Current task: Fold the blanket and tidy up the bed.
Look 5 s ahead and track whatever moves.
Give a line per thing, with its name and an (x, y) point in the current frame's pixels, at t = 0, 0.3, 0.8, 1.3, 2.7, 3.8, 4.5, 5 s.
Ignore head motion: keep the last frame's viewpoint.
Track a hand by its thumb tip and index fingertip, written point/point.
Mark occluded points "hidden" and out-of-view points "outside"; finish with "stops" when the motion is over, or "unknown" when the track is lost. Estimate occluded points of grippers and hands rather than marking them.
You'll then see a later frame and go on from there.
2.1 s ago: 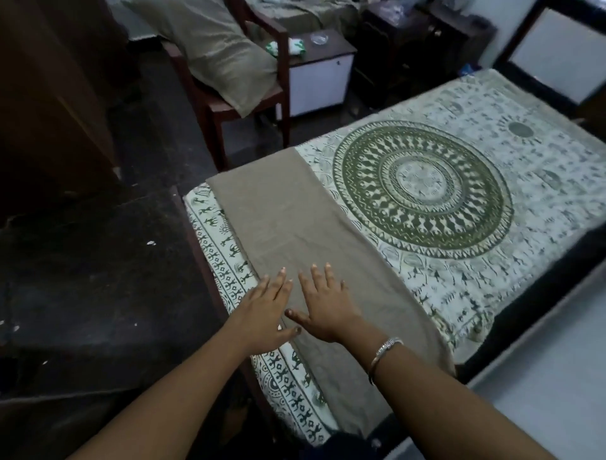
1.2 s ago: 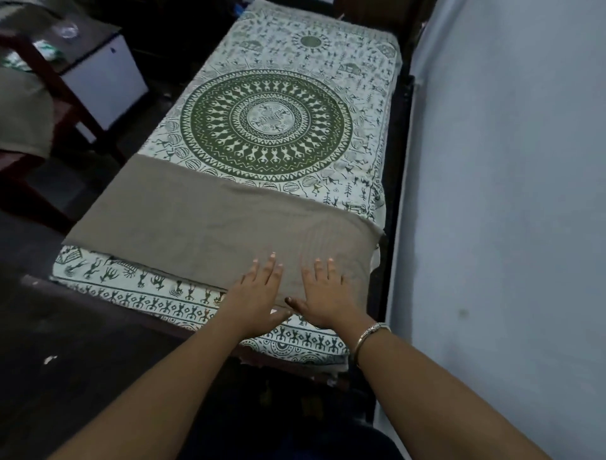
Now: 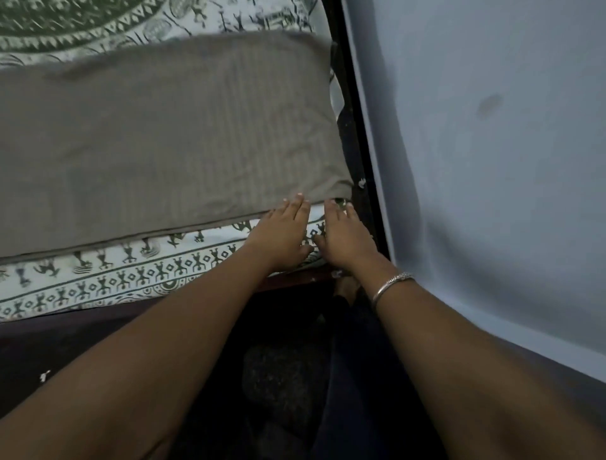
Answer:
folded grey-brown blanket: (151, 147) (151, 147) (151, 147) (151, 147) (151, 147) (235, 202) (119, 142) (68, 136)
left hand: (311, 242)/(306, 194) (316, 241)/(309, 220) (318, 250)/(317, 241) (326, 243)/(327, 236) (304, 125)/(303, 109) (314, 70)/(312, 67) (258, 126)/(251, 71) (181, 53)/(181, 36)
right hand: (316, 233)/(329, 198) (334, 230)/(328, 211) (341, 243)/(342, 238) (345, 232)/(344, 234) (306, 103)/(316, 92) (311, 104)/(328, 81) (231, 91)/(232, 90) (206, 109)/(201, 62)

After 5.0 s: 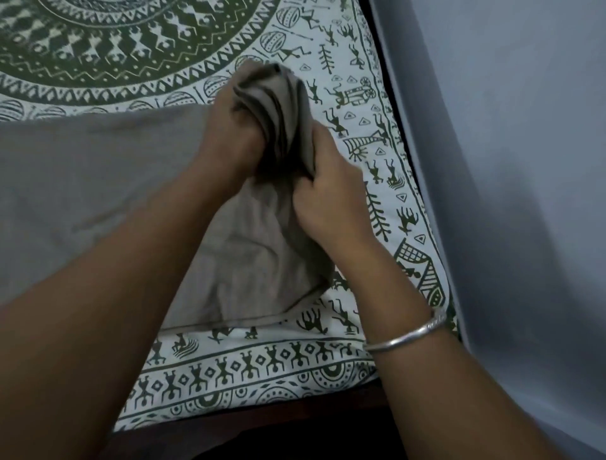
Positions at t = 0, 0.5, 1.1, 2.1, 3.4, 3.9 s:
folded grey-brown blanket: (104, 194) (177, 131) (204, 212) (203, 205) (240, 215) (240, 215)
left hand: (271, 103)/(280, 82) (406, 33)/outside (382, 217)/(364, 207) (379, 136)/(371, 125) (377, 80)/(368, 46) (394, 173)/(376, 144)
right hand: (303, 172)/(301, 114) (400, 92)/(400, 63) (406, 160)/(412, 156) (381, 119)/(389, 98) (365, 55)/(369, 35) (378, 143)/(376, 120)

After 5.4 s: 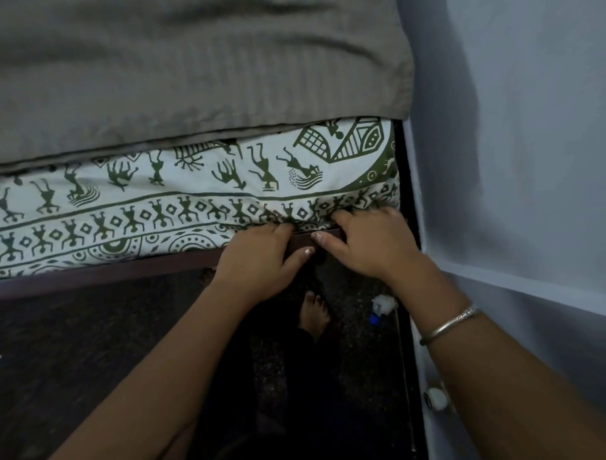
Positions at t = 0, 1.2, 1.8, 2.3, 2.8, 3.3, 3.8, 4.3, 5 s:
folded grey-brown blanket: (161, 71) (105, 43) (71, 55) (71, 55) (27, 63) (52, 34) (67, 29) (77, 1) (87, 20)
left hand: (313, 242)/(291, 229) (235, 115)/(236, 109) (172, 118)/(154, 93) (119, 165)/(91, 123) (13, 166)/(20, 158) (25, 155)/outside outside (83, 155)/(48, 139) (67, 138)/(69, 132)
right hand: (315, 229)/(334, 216) (266, 108)/(256, 96) (187, 100)/(187, 63) (104, 130)/(78, 82) (28, 143)/(5, 104) (76, 102)/(61, 96) (78, 123)/(57, 102) (42, 123)/(41, 101) (117, 120)/(144, 129)

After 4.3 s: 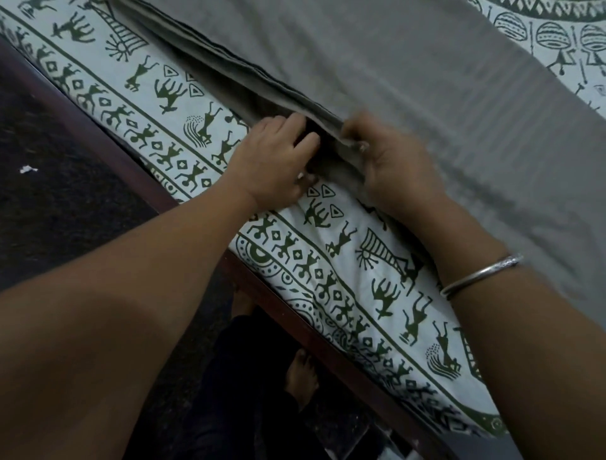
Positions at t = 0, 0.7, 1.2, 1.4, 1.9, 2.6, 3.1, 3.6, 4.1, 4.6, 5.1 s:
folded grey-brown blanket: (398, 85) (391, 99) (367, 115) (358, 115) (398, 132) stops
left hand: (307, 172)/(302, 144) (319, 161)/(323, 157) (350, 197)/(348, 199) (365, 223)/(357, 230) (442, 270)/(465, 221) (519, 327)/(533, 275) (544, 234)/(544, 190) (557, 190)/(559, 147) (492, 108)/(512, 64) (412, 78)/(431, 35) (340, 6)/outside
right hand: (332, 153)/(342, 136) (366, 189)/(370, 208) (404, 234)/(396, 243) (425, 252)/(413, 266) (474, 252)/(499, 221) (556, 248)/(596, 225) (566, 209)/outside (548, 163)/(581, 132) (510, 110)/(558, 97) (430, 58)/(477, 34) (343, 6)/outside

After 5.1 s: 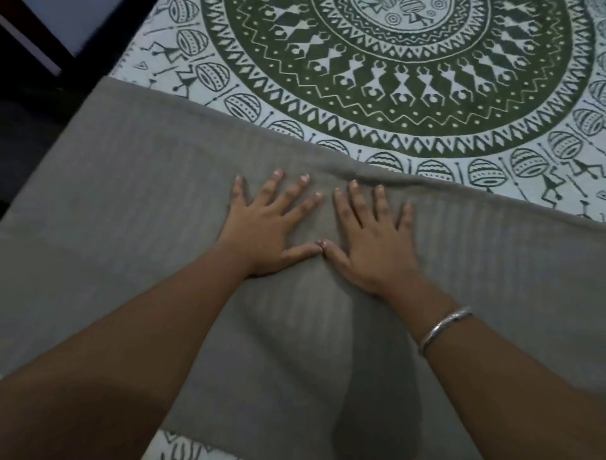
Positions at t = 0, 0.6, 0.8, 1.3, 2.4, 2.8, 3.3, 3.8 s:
folded grey-brown blanket: (303, 299) (303, 299) (303, 299) (303, 299) (303, 299) (317, 262) (374, 348) (374, 348)
left hand: (320, 244)/(319, 187) (192, 230)/(190, 177) (141, 221)/(118, 170) (59, 282)/(53, 232) outside/(244, 418) (283, 450)/(280, 408) (369, 434)/(353, 317) unknown
right hand: (321, 240)/(337, 189) (229, 179)/(264, 132) (152, 224)/(170, 170) (52, 290)/(65, 230) outside/(266, 400) (312, 444)/(314, 380) (357, 438)/(352, 322) unknown

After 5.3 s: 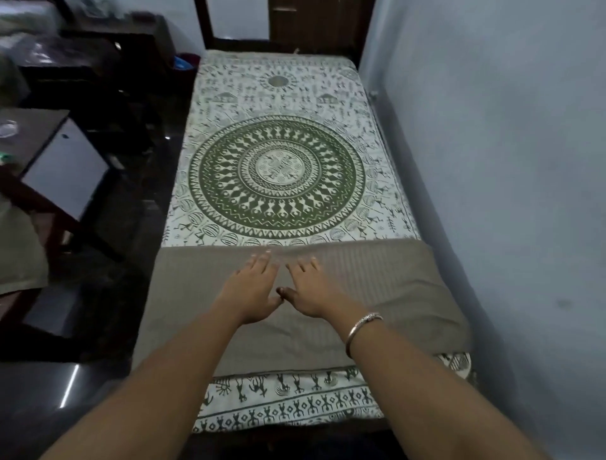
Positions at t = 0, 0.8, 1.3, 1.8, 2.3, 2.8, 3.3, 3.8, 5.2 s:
folded grey-brown blanket: (298, 311) (298, 311) (298, 311) (298, 311) (366, 300) (377, 301) (365, 299) (365, 299) (364, 291)
left hand: (284, 291)/(277, 255) (375, 306)/(370, 282) (402, 284)/(397, 268) (431, 326)/(421, 303) (438, 349)/(432, 348) (439, 337)/(434, 339) (420, 305)/(412, 288) (432, 345)/(418, 316) (447, 315)/(442, 321)
right hand: (279, 286)/(291, 259) (380, 302)/(385, 291) (406, 289)/(408, 276) (429, 315)/(430, 302) (444, 347)/(440, 343) (448, 324)/(448, 324) (426, 304)/(424, 293) (427, 316)/(438, 297) (430, 319)/(430, 312)

